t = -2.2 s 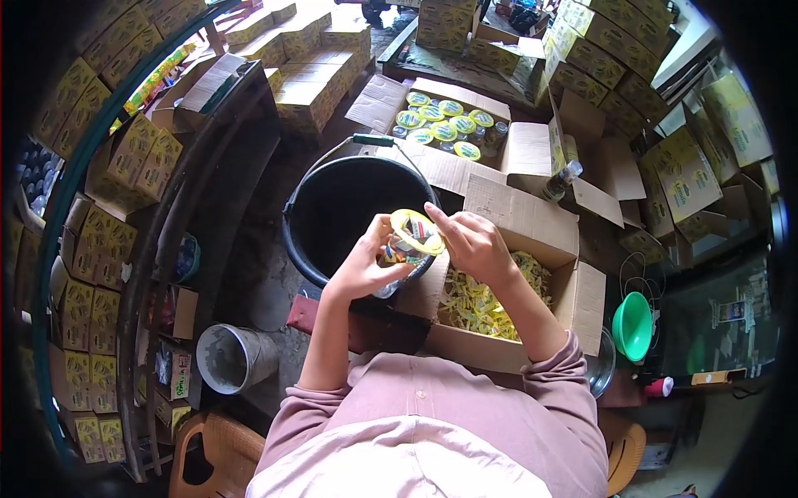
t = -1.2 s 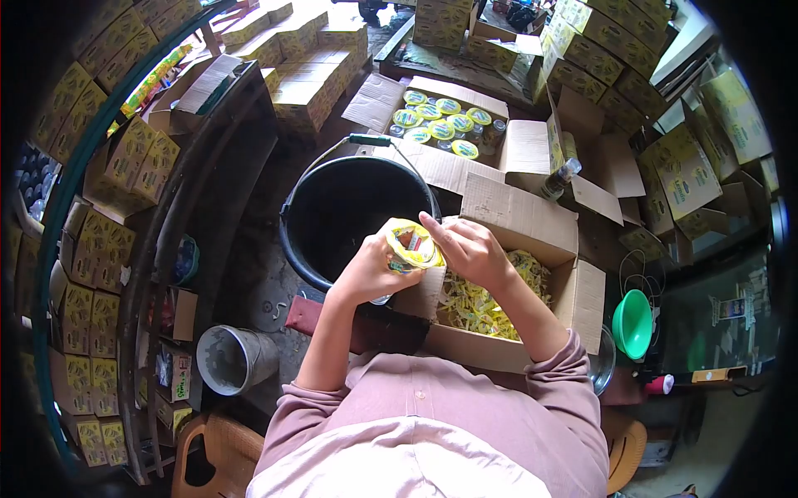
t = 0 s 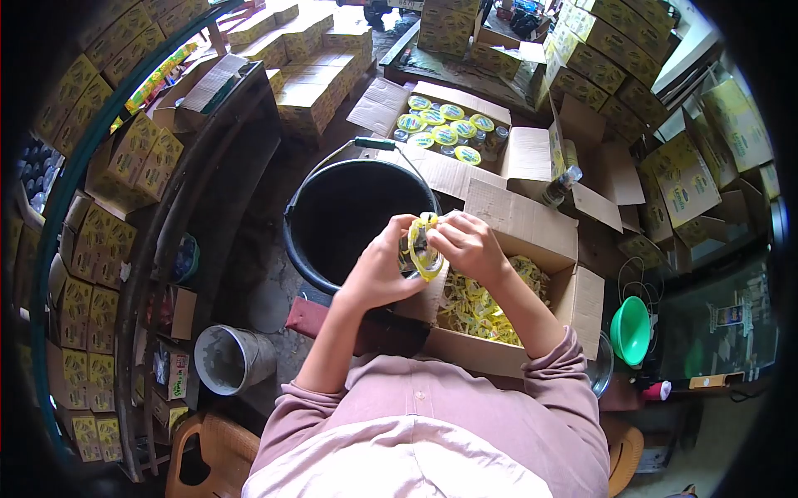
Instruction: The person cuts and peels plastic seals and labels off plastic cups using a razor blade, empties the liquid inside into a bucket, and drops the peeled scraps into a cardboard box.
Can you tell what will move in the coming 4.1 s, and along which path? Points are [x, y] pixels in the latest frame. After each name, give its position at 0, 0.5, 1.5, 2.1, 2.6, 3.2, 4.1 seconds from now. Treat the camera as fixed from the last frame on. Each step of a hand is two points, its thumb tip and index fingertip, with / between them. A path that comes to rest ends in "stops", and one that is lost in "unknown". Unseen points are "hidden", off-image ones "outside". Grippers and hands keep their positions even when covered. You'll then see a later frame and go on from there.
clear plastic cup with yellow rim: [416, 251] [419, 254] [413, 257] [420, 250] [426, 260] [426, 281] [432, 265]
yellow printed plastic seal: [424, 229] [426, 241] [425, 240] [432, 230] [443, 235] [443, 236] [492, 301]
left hand: [427, 268]/[417, 222] [433, 275]/[425, 238] [431, 282]/[430, 235] [437, 265]/[422, 221] [444, 286]/[447, 243] [430, 306]/[457, 264] [448, 294]/[457, 247]
right hand: [437, 245]/[434, 234] [444, 254]/[444, 248] [448, 257]/[450, 251] [456, 250]/[458, 243] [457, 255]/[459, 246] [457, 256]/[461, 249] [510, 306]/[504, 294]

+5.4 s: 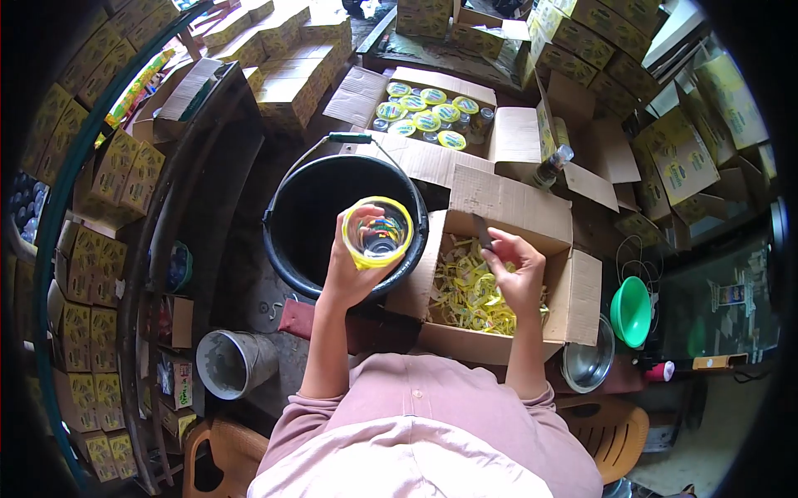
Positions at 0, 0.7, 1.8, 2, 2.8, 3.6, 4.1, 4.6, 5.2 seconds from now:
clear plastic cup with yellow rim: [378, 234] [376, 234] [387, 244] [395, 251] [398, 262] [387, 248] [389, 258] stops
metal razor blade: [481, 232] [419, 227] [427, 225] [428, 222] [423, 219] [423, 236] [430, 239] [426, 238] [430, 243]
left hand: [401, 253]/[373, 208] [402, 248]/[372, 208] [413, 264]/[382, 217] [417, 272]/[391, 224] [422, 287]/[407, 236] [421, 269]/[384, 217] [419, 276]/[389, 227] [424, 292]/[402, 240] [418, 285]/[397, 231]
right hand: [487, 252]/[491, 230] [421, 243]/[426, 235] [431, 240]/[434, 234] [434, 238]/[438, 233] [433, 237]/[435, 229] [428, 253]/[435, 254] [434, 257]/[441, 252] [431, 256]/[438, 248] [433, 264]/[439, 257]

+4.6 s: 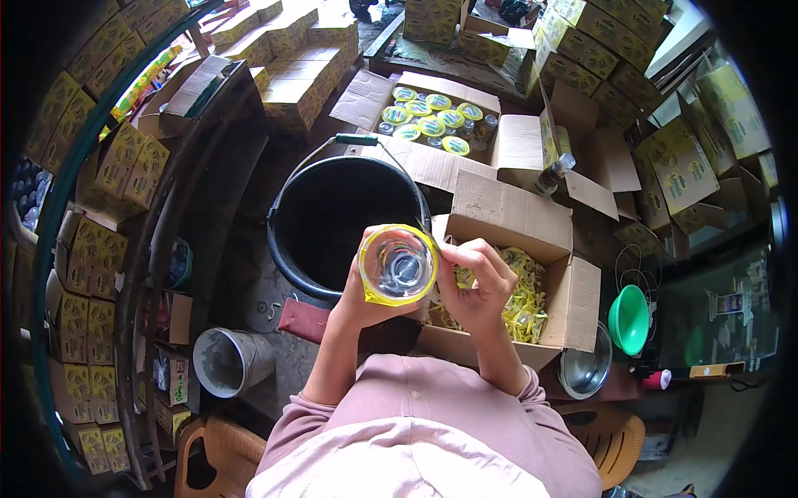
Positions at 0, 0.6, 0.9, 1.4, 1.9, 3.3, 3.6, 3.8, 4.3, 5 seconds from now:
clear plastic cup with yellow rim: [399, 265] [396, 260] [404, 271] [402, 272] [395, 260] [402, 247] [405, 249] [407, 250] [416, 258] [412, 270]
metal razor blade: [431, 238] [435, 243] [436, 239] [433, 241] [435, 247] [442, 241] [443, 239] [445, 235] [456, 230] [451, 244]
left hand: [427, 292]/[408, 239] [421, 285]/[402, 231] [428, 302]/[418, 246] [419, 308]/[423, 251] [423, 293]/[394, 226] [415, 273]/[405, 221] [416, 285]/[402, 223] [415, 285]/[403, 225] [417, 294]/[416, 232] [410, 302]/[419, 240]
right hand: [436, 256]/[443, 248] [437, 264]/[444, 257] [442, 259]/[447, 251] [439, 259]/[444, 250] [438, 263]/[445, 256] [440, 264]/[449, 257] [441, 261]/[450, 255] [444, 260]/[453, 257] [453, 250]/[463, 247] [452, 262]/[459, 256]

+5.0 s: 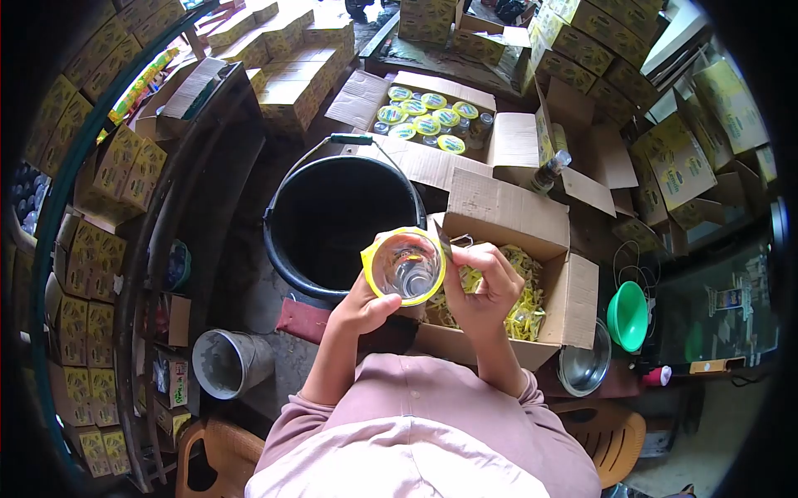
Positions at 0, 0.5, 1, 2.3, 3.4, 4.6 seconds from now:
clear plastic cup with yellow rim: [405, 266] [401, 266] [407, 272] [412, 255] [415, 268] [415, 251]
left hand: [403, 298]/[412, 237] [431, 310]/[420, 242] [433, 303]/[427, 252] [433, 285]/[419, 229] [438, 303]/[426, 246] [441, 281]/[416, 224]

